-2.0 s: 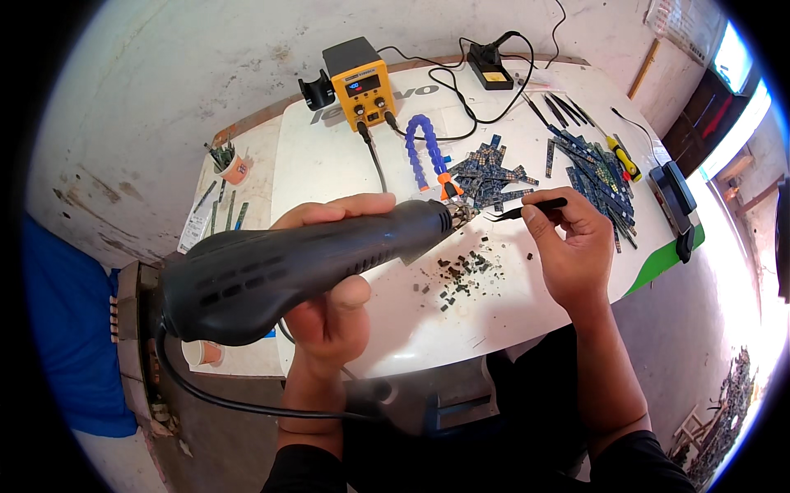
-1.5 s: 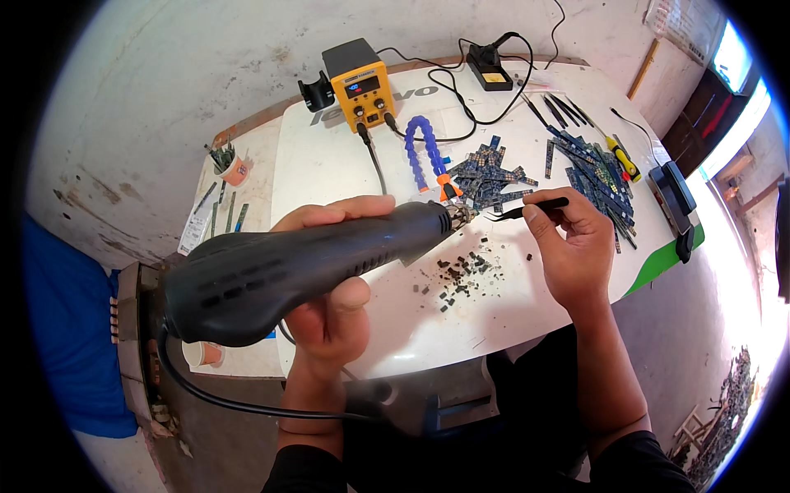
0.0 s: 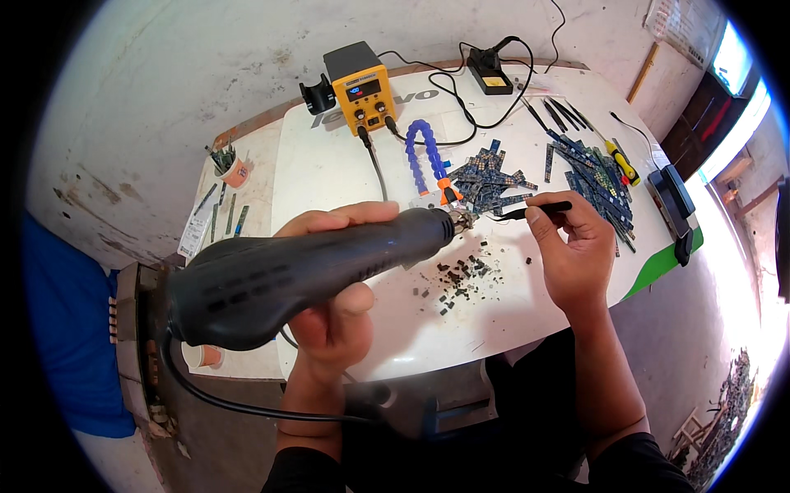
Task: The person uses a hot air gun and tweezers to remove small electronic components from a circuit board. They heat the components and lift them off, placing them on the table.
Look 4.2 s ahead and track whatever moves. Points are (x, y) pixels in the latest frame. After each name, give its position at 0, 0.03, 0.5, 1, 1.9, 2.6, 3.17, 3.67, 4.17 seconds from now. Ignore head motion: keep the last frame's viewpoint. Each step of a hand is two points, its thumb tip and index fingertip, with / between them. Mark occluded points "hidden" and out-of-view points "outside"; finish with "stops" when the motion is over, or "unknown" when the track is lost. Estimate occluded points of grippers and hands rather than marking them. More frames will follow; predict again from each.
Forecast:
black hot air gun: (314, 265) (312, 265) (313, 264) (316, 265) (317, 266) (316, 265) (312, 264) (306, 261) (295, 260)
black curved tweezers: (531, 211) (531, 211) (531, 211) (532, 212) (535, 213) (515, 223) (510, 226) (511, 224) (505, 234)
left hand: (375, 297)/(332, 209) (372, 296)/(329, 209) (375, 298)/(328, 208) (380, 295)/(335, 210) (380, 298)/(336, 208) (373, 300)/(331, 209) (364, 297)/(324, 208) (355, 297)/(316, 206) (322, 298)/(299, 209)

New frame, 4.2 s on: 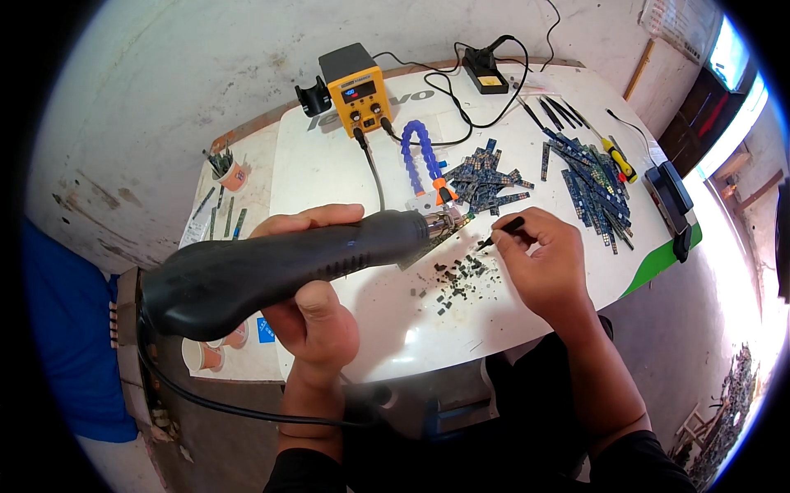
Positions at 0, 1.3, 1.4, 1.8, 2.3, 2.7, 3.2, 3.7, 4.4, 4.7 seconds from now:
black hot air gun: (290, 261) (236, 278) (237, 277) (238, 280) (241, 279) (241, 273) stops
black curved tweezers: (501, 233) (457, 272) (459, 272) (457, 278) stops
left hand: (316, 299)/(294, 211) (176, 307)/(205, 240) (176, 306)/(205, 239) (174, 305)/(207, 241) (176, 304)/(208, 240) (186, 292)/(226, 229) (189, 294)/(227, 229) (187, 292)/(227, 229) (185, 293)/(220, 231) (185, 294)/(221, 233)
right hand: (503, 238)/(502, 231) (461, 277)/(460, 265) (462, 276)/(461, 264) (457, 286)/(452, 272) stops

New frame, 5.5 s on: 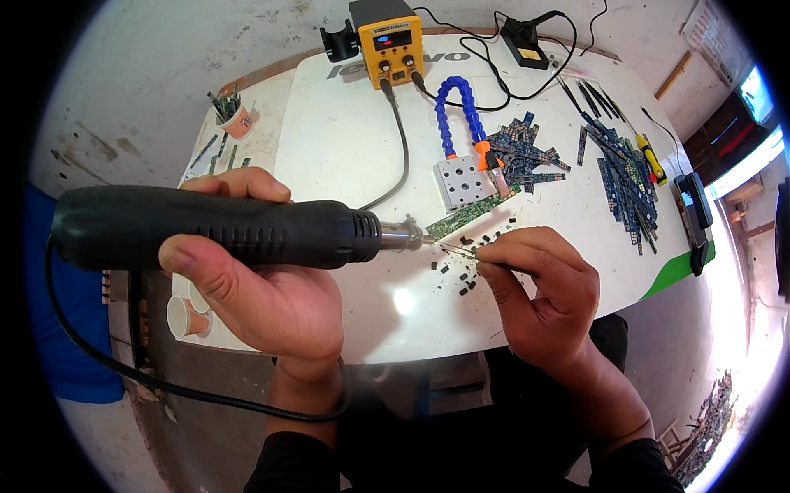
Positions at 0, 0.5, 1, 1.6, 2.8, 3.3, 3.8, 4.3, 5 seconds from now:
black curved tweezers: (491, 260) (493, 259) (495, 258) (494, 260) (473, 294) (482, 285) (502, 272) (502, 266) (500, 258)
left hand: (158, 257)/(214, 176) (156, 255)/(213, 178) (157, 257)/(212, 178) (156, 259)/(211, 178) (144, 254)/(203, 178) (147, 257)/(201, 181) stops

